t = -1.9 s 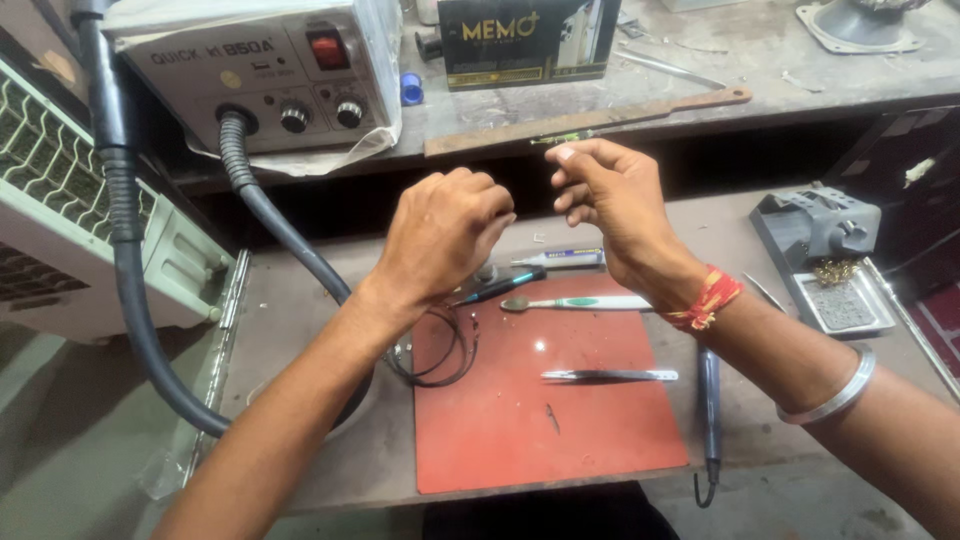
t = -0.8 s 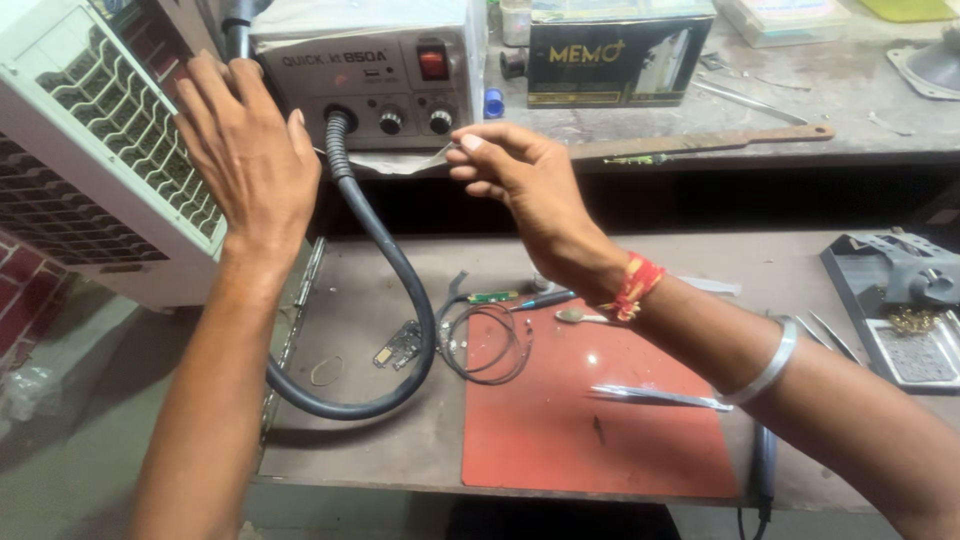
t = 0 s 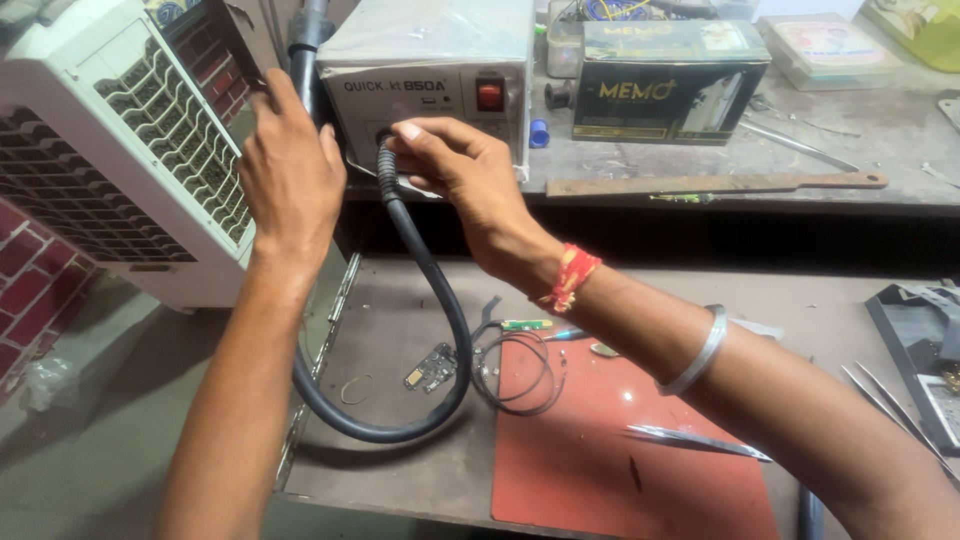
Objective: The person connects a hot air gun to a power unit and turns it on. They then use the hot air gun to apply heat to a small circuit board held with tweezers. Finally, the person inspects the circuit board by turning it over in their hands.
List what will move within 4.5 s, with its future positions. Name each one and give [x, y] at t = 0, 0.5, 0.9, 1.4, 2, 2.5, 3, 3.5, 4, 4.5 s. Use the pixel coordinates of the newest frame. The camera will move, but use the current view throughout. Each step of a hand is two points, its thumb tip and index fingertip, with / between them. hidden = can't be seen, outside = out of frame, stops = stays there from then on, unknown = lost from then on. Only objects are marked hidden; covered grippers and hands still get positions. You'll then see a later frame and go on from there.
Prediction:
black hot air gun with hose: [303, 78] [301, 77] [306, 79] [302, 77] [299, 74] [295, 68] [288, 38] [349, 74] [442, 70] [533, 107]
left hand: [327, 129]/[271, 76] [318, 117]/[276, 83] [323, 112]/[282, 88] [317, 107]/[285, 89] [314, 106]/[290, 99] [306, 91]/[274, 86] [297, 67]/[262, 44] [350, 121]/[303, 76] [432, 126]/[403, 66] [516, 156]/[512, 81]
right hand: [412, 131]/[396, 131] [365, 127]/[350, 120] [349, 115]/[324, 117] [337, 124]/[315, 114] [331, 131]/[314, 116] [325, 119]/[306, 103] [318, 95]/[299, 80] [355, 80]/[344, 106] [453, 119]/[464, 6] [543, 106]/[556, 61]

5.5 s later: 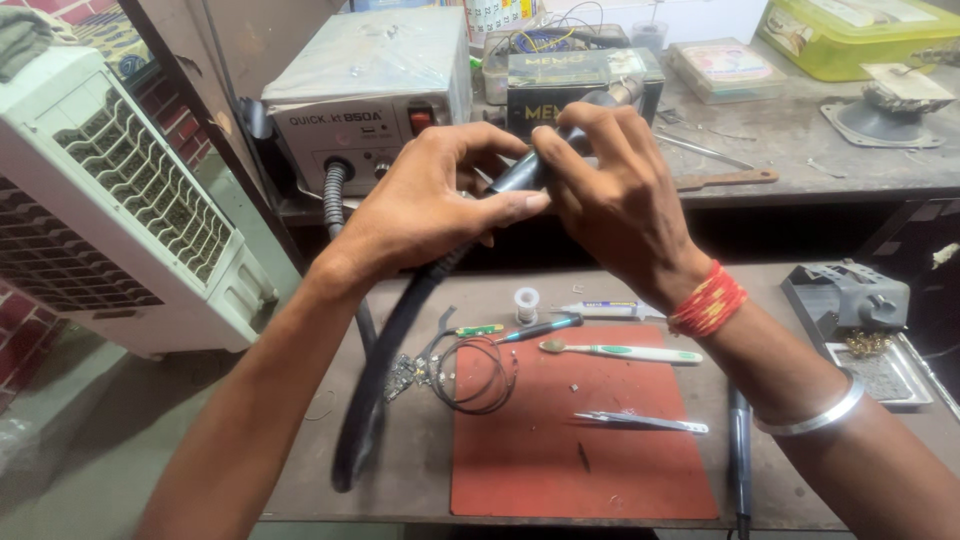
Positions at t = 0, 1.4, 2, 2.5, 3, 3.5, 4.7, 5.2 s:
black hot air gun with hose: [537, 162] [554, 177] [551, 185] [549, 187] [542, 156] [540, 152] [521, 122] [513, 131]
left hand: [541, 203]/[536, 163] [421, 126]/[401, 84] [422, 124]/[402, 89] [413, 113]/[395, 83] [569, 222]/[555, 228] [521, 151]/[545, 144] [493, 103]/[514, 111] [487, 111]/[505, 121]
right hand: [555, 165]/[544, 130] [558, 186]/[538, 154] [560, 194]/[534, 159] [569, 195]/[533, 156] [513, 206]/[533, 99] [560, 163]/[527, 90] [661, 173]/[657, 120] [664, 227]/[669, 218]

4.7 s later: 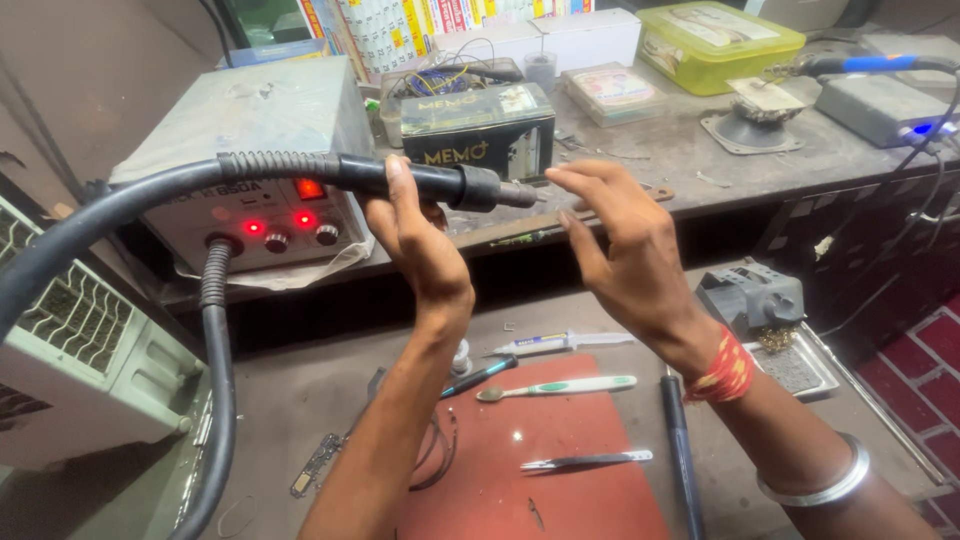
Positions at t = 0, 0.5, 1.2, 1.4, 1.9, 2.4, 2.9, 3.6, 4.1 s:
black hot air gun with hose: [420, 180] [414, 188] [357, 187] [370, 184] [375, 188] [377, 187] [377, 188] [386, 190] [387, 193]
silver metal tweezers: [588, 461] [588, 461] [588, 461] [588, 461] [588, 461] [577, 456] [575, 433] [558, 387] [559, 380]
left hand: [386, 165]/[412, 168] [381, 172]/[404, 178] [318, 169]/[336, 162] [337, 167]/[361, 167] [343, 171]/[362, 162] [344, 168]/[372, 169] [344, 169]/[373, 172] [352, 172]/[380, 173] [354, 176]/[381, 170]
right hand: [567, 221]/[553, 171] [581, 268]/[584, 259] [580, 341]/[582, 333] [582, 351]/[582, 342] [548, 404]/[546, 391] [555, 462]/[550, 425] [570, 434]/[565, 425] [555, 393]/[548, 382] [555, 377]/[542, 372]

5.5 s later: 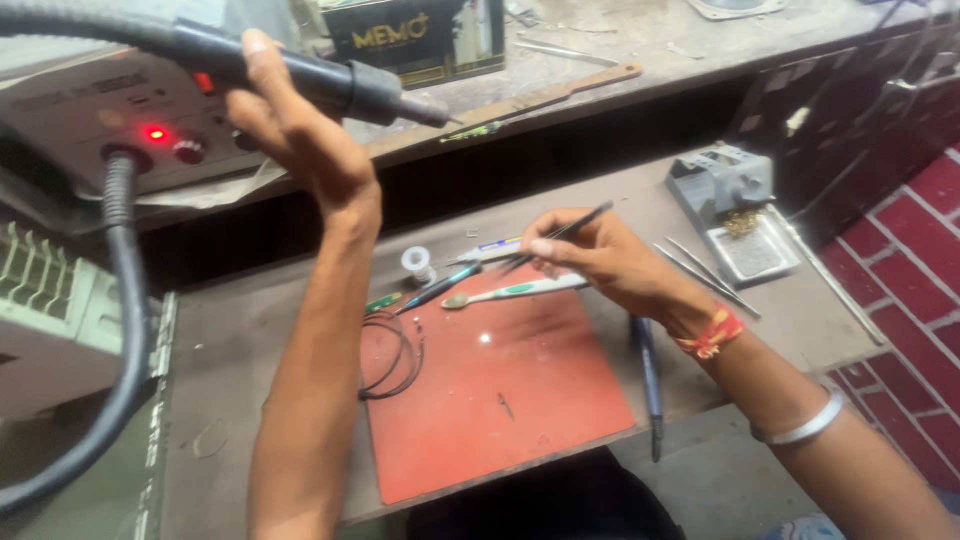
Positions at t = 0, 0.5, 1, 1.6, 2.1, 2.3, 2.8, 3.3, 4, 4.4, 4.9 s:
silver metal tweezers: [555, 235] [544, 286] [540, 302] [544, 300] [546, 302] [546, 300] [544, 298] [541, 291] [531, 288] [528, 286] [523, 289]
left hand: [248, 51]/[280, 57] [255, 48]/[304, 63] [251, 44]/[295, 51] [255, 46]/[297, 52] [254, 44]/[301, 57] [254, 41]/[301, 54] [250, 47]/[290, 51] [240, 41]/[281, 41] [243, 46]/[282, 40] [240, 47]/[286, 51] [241, 44]/[282, 48]
right hand: [532, 250]/[525, 257] [532, 312]/[528, 301] [523, 324]/[526, 315] [521, 311]/[530, 307] [537, 322]/[524, 305] [536, 322]/[522, 301] [536, 321]/[522, 301] [534, 313]/[520, 296] [522, 312]/[511, 297] [523, 310]/[510, 296] [518, 310]/[503, 299]

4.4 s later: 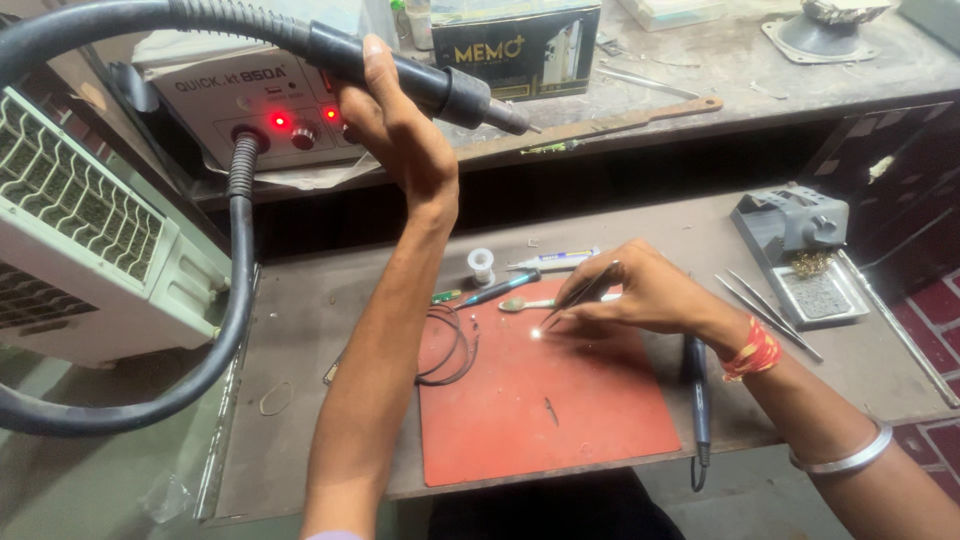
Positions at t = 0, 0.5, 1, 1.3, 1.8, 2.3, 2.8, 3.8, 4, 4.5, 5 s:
left hand: [364, 50]/[396, 56] [365, 47]/[394, 53] [366, 47]/[399, 57] [363, 46]/[393, 50] [361, 48]/[381, 40] [364, 45]/[395, 56] [365, 47]/[393, 51] [364, 50]/[394, 52] [365, 47]/[399, 69] stops

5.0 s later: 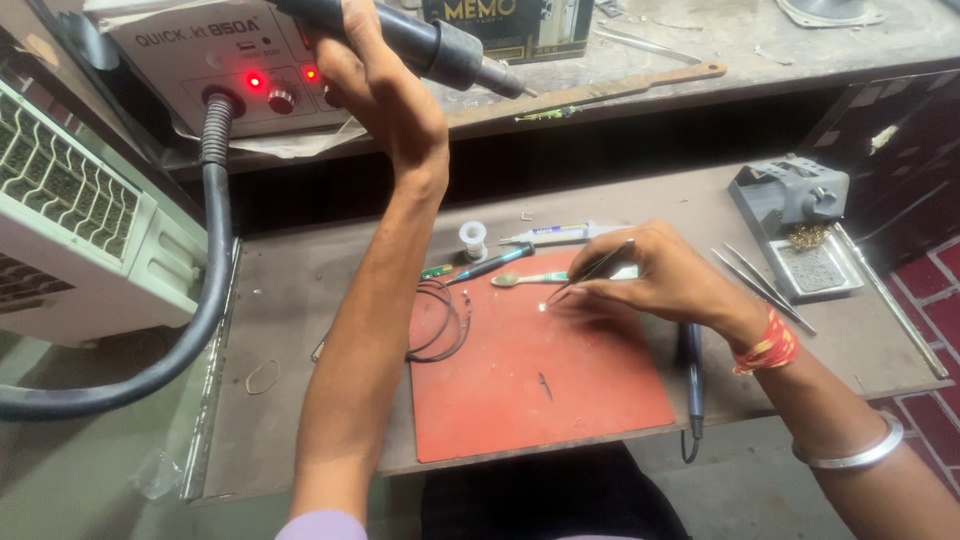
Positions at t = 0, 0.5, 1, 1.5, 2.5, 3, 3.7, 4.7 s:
tiny shiny electronic component: [542, 306] [542, 306] [543, 313] [547, 316] [549, 315] [550, 317] [553, 319] [554, 323]
right hand: [585, 289]/[573, 272] [577, 289]/[567, 273] [578, 300]/[572, 282] [579, 294]/[571, 277] [586, 304]/[579, 283] stops

